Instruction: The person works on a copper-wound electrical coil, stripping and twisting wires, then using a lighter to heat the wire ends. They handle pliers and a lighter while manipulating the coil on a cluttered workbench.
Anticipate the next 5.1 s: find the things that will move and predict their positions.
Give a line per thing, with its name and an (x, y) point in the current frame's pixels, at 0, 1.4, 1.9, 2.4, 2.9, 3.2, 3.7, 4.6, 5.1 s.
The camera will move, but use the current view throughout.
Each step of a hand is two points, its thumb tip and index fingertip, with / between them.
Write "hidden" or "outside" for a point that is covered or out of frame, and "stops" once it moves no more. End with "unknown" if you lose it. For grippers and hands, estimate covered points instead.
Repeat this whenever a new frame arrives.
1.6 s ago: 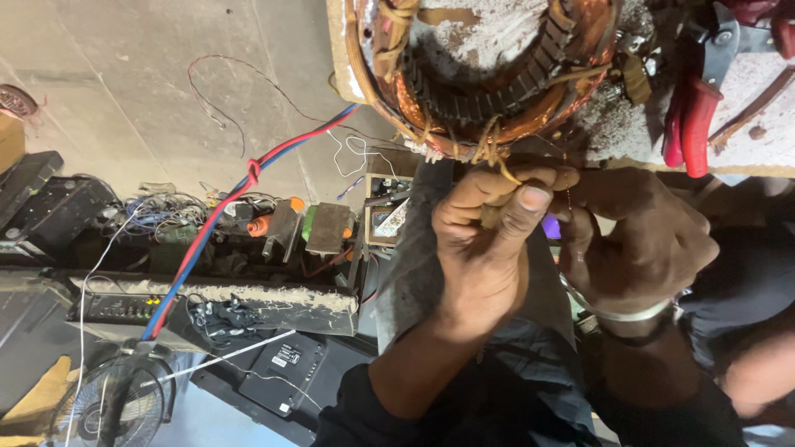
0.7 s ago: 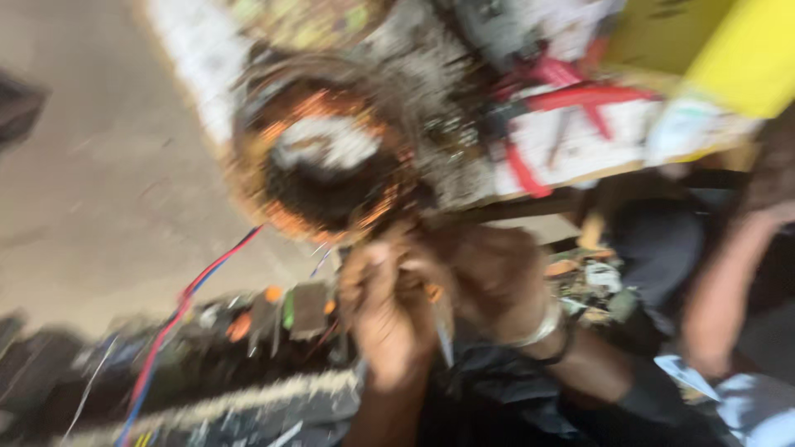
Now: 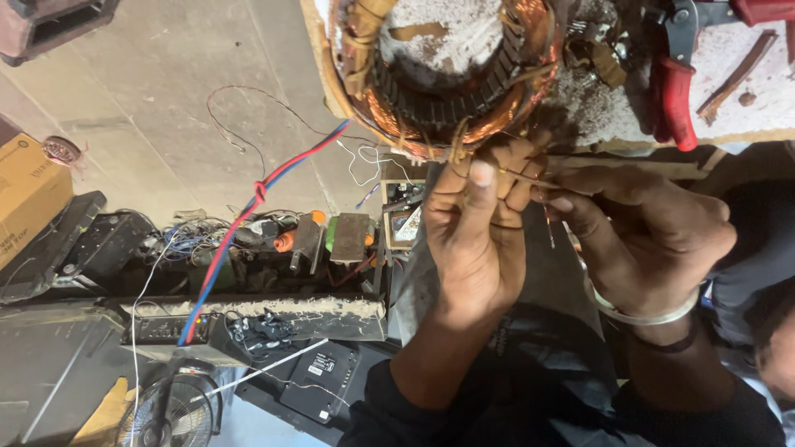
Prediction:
brown insulation sleeve: (532, 181) hidden (557, 187) (626, 186) hidden hidden hidden hidden hidden
left hand: (476, 186)/(500, 164) (524, 177)/(532, 159) (477, 174)/(499, 173) (439, 164)/(471, 154) (464, 182)/(495, 180) (478, 221)/(517, 220) (513, 277)/(525, 275) (472, 201)/(468, 206) (469, 204)/(472, 203)
right hand: (561, 187)/(571, 175) (556, 162)/(566, 172) (535, 199)/(551, 167) (627, 182)/(628, 181) (615, 177)/(655, 144) (588, 172)/(584, 160) (500, 226)/(491, 235) (456, 242)/(493, 215) (490, 225)/(493, 227)

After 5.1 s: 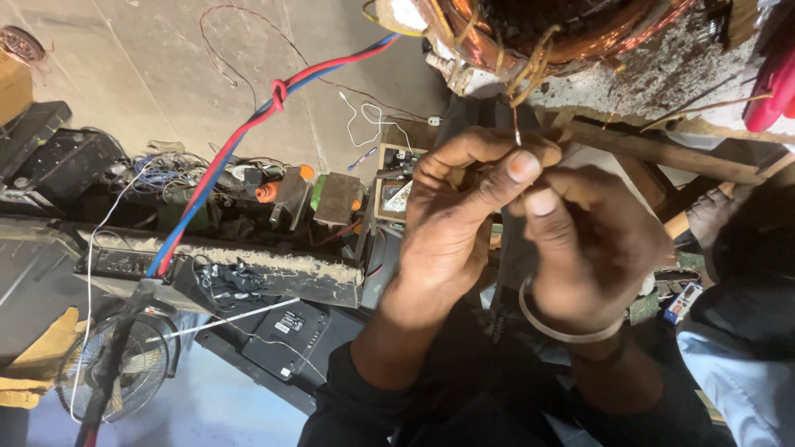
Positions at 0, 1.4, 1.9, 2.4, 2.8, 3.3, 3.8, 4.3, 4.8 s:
copper-wound motor stator: (553, 22) (553, 22) (553, 22) (541, 70) outside (619, 63) outside outside outside
left hand: (523, 165)/(526, 165) (476, 134)/(484, 112) (464, 128)/(471, 117) (491, 114)/(473, 86) (503, 171)/(489, 136) (516, 169)/(475, 85) (706, 213)/(645, 151) (494, 23)/outside (542, 136)/(514, 110)
right hand: (544, 193)/(540, 198) (565, 163)/(571, 165) (608, 135)/(607, 143) (640, 127)/(620, 131) (680, 181)/(713, 161) unknown

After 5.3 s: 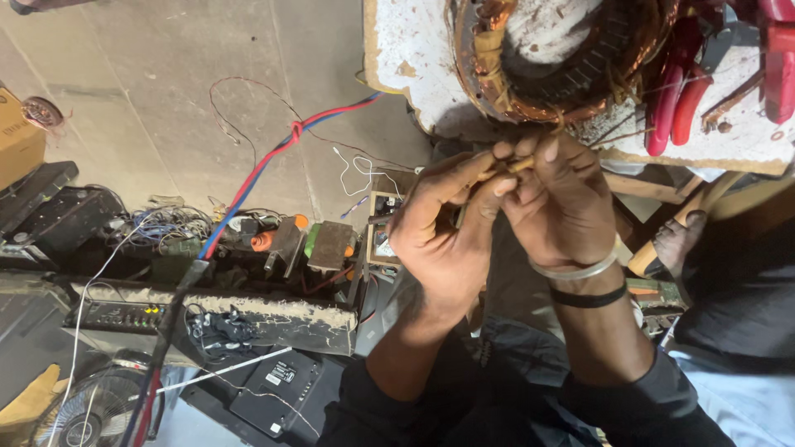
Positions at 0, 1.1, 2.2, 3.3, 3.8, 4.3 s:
left hand: (505, 182)/(484, 164) (470, 175)/(473, 174) (545, 164)/(514, 133) (520, 194)/(492, 153) (489, 145)/(509, 145) (523, 133)/(560, 145)
right hand: (558, 148)/(538, 153) (541, 134)/(509, 145) (547, 154)/(559, 148) (545, 199)/(550, 175) (555, 168)/(539, 163) (550, 197)/(527, 221)

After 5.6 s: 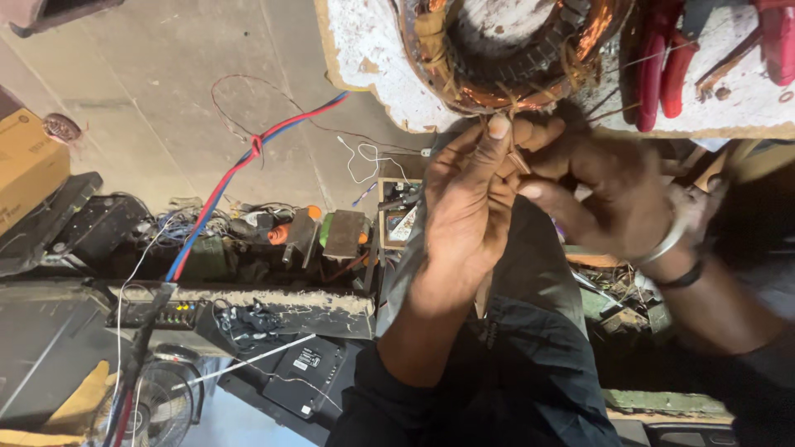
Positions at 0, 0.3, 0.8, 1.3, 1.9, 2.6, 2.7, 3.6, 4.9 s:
red-handled wire cutters: (683, 47) (683, 47) (679, 44) (714, 226) (543, 235) (545, 226) (546, 221) (561, 233) (581, 153)
left hand: (492, 125)/(523, 133) (499, 131)/(527, 131) (492, 160)/(508, 133) (506, 172)/(509, 149) (501, 166)/(510, 144) (504, 166)/(512, 147) (504, 164)/(513, 147) (503, 165)/(502, 146) (526, 164)/(514, 144)
right hand: (526, 182)/(538, 176) (554, 181)/(535, 204) (673, 126)/outside (643, 216)/(662, 167) (565, 292)/(517, 236) (521, 238)/(523, 235) (509, 230)/(518, 231) (555, 278)/(524, 235) (554, 146)/(563, 135)

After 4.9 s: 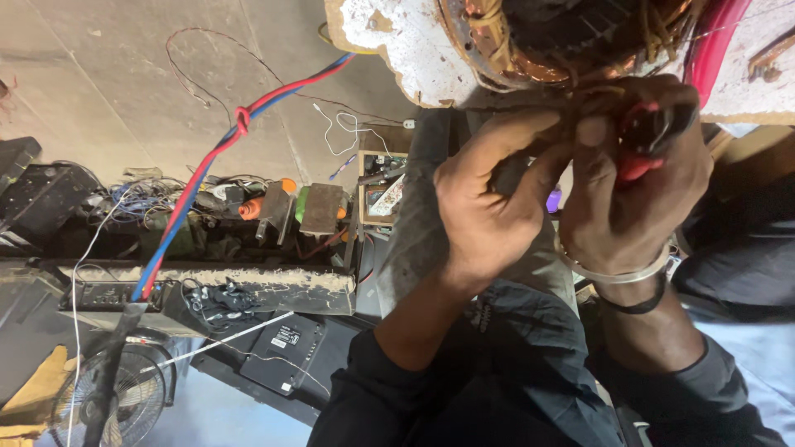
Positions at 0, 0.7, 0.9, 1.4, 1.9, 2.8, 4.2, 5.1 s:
red-handled wire cutters: (646, 139) (646, 117) (629, 124) (689, 123) (676, 199) hidden (607, 146) (601, 177)
left hand: (554, 147)/(546, 124) (529, 165)/(532, 146) (498, 164)/(502, 146) (478, 168)/(475, 145) (457, 170)/(446, 132) (497, 174)/(528, 164) (511, 143)/(486, 123) (545, 129)/(546, 108)
right hand: (599, 128)/(604, 115) (585, 115)/(579, 120) (573, 117)/(569, 118) (635, 112)/(645, 93) (599, 190)/(615, 175) (644, 262)/(665, 222) (564, 156)/(559, 131) (537, 151)/(562, 149)

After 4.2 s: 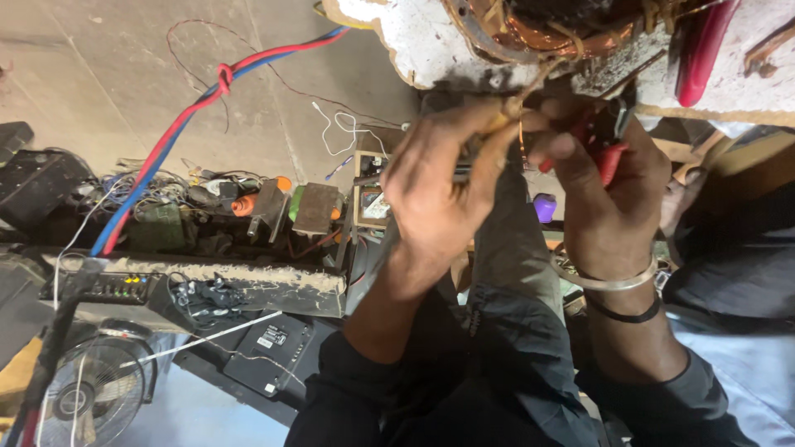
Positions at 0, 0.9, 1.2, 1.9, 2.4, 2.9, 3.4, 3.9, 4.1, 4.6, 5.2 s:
red-handled wire cutters: (606, 134) (601, 164) (590, 171) (696, 119) (792, 73) outside stops
thin yellow insulation sleeve: hidden hidden (566, 74) (524, 106) (529, 106) (555, 157) (590, 169) (590, 169) (554, 168) (562, 127) hidden
left hand: (510, 128)/(486, 104) (545, 112)/(546, 94) (548, 99)/(552, 92) (509, 160)/(503, 119) (507, 170)/(485, 135) (521, 201)/(503, 183) (474, 191)/(445, 188) outside/(460, 10) outside/(444, 6) outside/(412, 47) (406, 27)/(399, 64)
right hand: (563, 143)/(558, 119) (536, 137)/(561, 137) (531, 144)/(560, 144) (729, 157)/outside (733, 74)/outside outside outside (682, 132)/(654, 131) (535, 173)/(519, 179) (681, 84)/(658, 63) (689, 33)/outside

